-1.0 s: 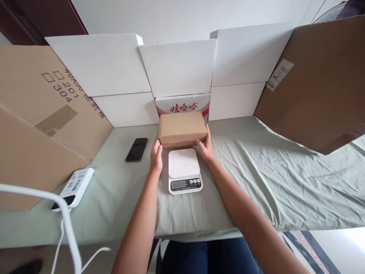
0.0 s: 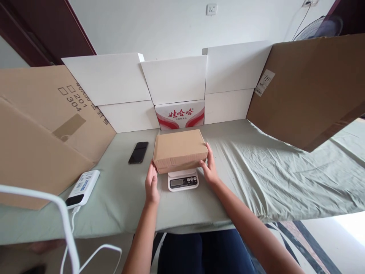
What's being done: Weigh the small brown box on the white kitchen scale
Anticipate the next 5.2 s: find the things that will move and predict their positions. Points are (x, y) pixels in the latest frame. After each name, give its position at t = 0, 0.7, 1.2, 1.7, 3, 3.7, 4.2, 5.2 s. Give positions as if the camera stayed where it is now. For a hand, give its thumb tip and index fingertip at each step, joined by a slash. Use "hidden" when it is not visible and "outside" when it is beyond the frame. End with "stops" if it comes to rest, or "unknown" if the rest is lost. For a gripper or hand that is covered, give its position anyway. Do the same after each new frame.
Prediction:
small brown cardboard box: (180, 151) (181, 151) (176, 129) (178, 135) (178, 136) (178, 136) (179, 132) (182, 152)
left hand: (153, 175)/(151, 160) (150, 175)/(151, 160) (156, 143)/(158, 138) (158, 144)/(161, 141) (158, 144)/(162, 142) (158, 144)/(162, 142) (160, 147)/(160, 141) (154, 178)/(156, 164)
right hand: (202, 159)/(207, 143) (209, 156)/(209, 142) (196, 138)/(198, 127) (195, 139)/(197, 130) (196, 139)/(196, 132) (195, 138)/(195, 132) (195, 142)/(200, 130) (205, 165)/(209, 149)

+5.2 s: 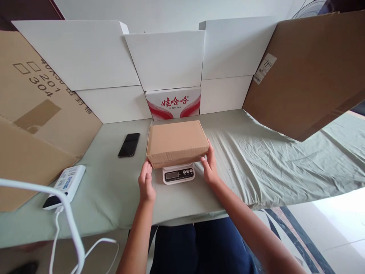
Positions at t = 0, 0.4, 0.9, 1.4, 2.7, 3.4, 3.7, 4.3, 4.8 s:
small brown cardboard box: (177, 143) (177, 143) (176, 141) (172, 124) (172, 126) (175, 143) (176, 143) (175, 143) (174, 119)
left hand: (147, 172)/(149, 157) (146, 171)/(146, 156) (146, 167)/(148, 154) (151, 138)/(154, 136) (157, 138)/(157, 135) (154, 170)/(148, 157) (154, 169)/(148, 156) (149, 168)/(150, 156) (132, 132)/(150, 128)
right hand: (202, 157)/(206, 140) (207, 154)/(211, 138) (203, 150)/(205, 134) (191, 132)/(194, 120) (189, 133)/(192, 121) (198, 157)/(204, 138) (201, 155)/(206, 137) (201, 153)/(203, 136) (195, 128)/(198, 114)

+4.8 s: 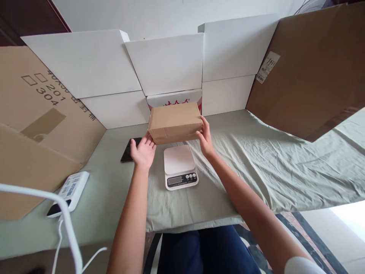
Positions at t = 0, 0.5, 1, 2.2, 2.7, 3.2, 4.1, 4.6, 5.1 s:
small brown cardboard box: (175, 123) (174, 129) (176, 128) (178, 148) (177, 145) (173, 125) (173, 130) (177, 132) (178, 146)
left hand: (133, 137)/(152, 133) (147, 138)/(157, 135) (155, 140)/(158, 136) (153, 172)/(151, 157) (155, 169)/(154, 154) (159, 146)/(158, 133) (158, 151)/(160, 137) (160, 164)/(156, 146) (158, 178)/(154, 160)
right hand: (197, 132)/(199, 117) (191, 133)/(194, 122) (191, 132)/(196, 121) (206, 156)/(208, 138) (202, 154)/(204, 135) (189, 132)/(193, 117) (187, 138)/(194, 123) (196, 149)/(206, 131) (202, 158)/(206, 140)

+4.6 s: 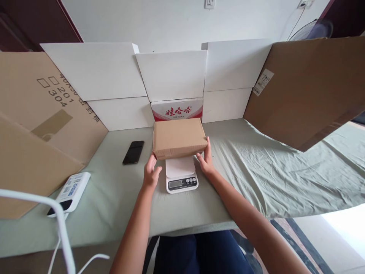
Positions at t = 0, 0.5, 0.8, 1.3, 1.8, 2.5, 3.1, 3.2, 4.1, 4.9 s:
small brown cardboard box: (179, 138) (180, 151) (179, 152) (179, 152) (179, 151) (176, 135) (176, 136) (176, 136) (176, 136) (178, 139)
left hand: (161, 167)/(159, 150) (160, 181)/(155, 164) (158, 181)/(150, 165) (156, 177)/(148, 162) (159, 177)/(154, 162) (156, 145)/(159, 141) (148, 146)/(149, 140) (148, 146)/(150, 140) (155, 146)/(156, 141) (156, 166)/(151, 152)
right hand: (197, 154)/(206, 137) (202, 163)/(206, 146) (204, 163)/(207, 146) (205, 161)/(207, 145) (205, 160)/(206, 143) (193, 140)/(195, 129) (199, 137)/(201, 129) (197, 138)/(199, 130) (194, 142)/(197, 131) (200, 157)/(207, 139)

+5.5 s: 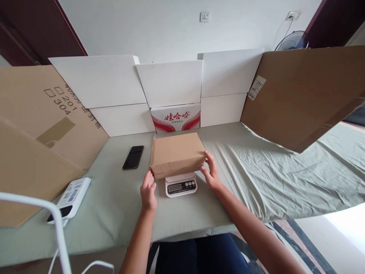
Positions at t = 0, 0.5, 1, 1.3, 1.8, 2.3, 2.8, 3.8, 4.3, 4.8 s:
small brown cardboard box: (177, 155) (177, 156) (177, 155) (178, 155) (175, 140) (173, 138) (173, 140) (173, 140) (172, 140) (176, 156)
left hand: (155, 182)/(150, 168) (143, 178)/(139, 165) (150, 177)/(148, 166) (153, 177)/(151, 166) (151, 160)/(151, 150) (156, 150)/(156, 145) (156, 151)/(156, 146) (158, 152)/(159, 147) (156, 160)/(150, 148) (155, 187)/(149, 171)
right hand: (201, 166)/(203, 151) (206, 164)/(208, 149) (203, 164)/(204, 148) (199, 166)/(203, 148) (197, 155)/(202, 139) (189, 143)/(192, 133) (189, 143)/(192, 133) (190, 145)/(192, 133) (188, 150)/(196, 133) (199, 172)/(204, 152)

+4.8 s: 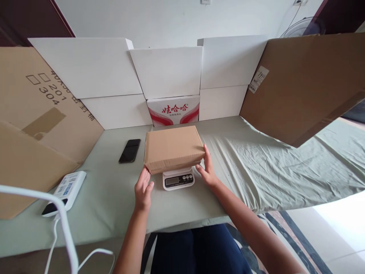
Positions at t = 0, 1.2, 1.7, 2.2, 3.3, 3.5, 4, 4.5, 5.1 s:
small brown cardboard box: (173, 149) (174, 150) (174, 150) (175, 150) (174, 134) (174, 134) (174, 130) (175, 148) (174, 150)
left hand: (152, 181)/(146, 165) (144, 177)/(137, 162) (148, 177)/(143, 162) (155, 176)/(150, 162) (148, 145)/(148, 141) (144, 145)/(143, 142) (155, 148)/(155, 138) (152, 174)/(149, 160) (149, 175)/(145, 161)
right hand: (196, 166)/(202, 146) (209, 156)/(216, 139) (205, 156)/(208, 140) (200, 159)/(201, 142) (194, 135)/(200, 124) (197, 135)/(203, 124) (189, 138)/(196, 124) (198, 160)/(204, 141) (200, 158)/(203, 139)

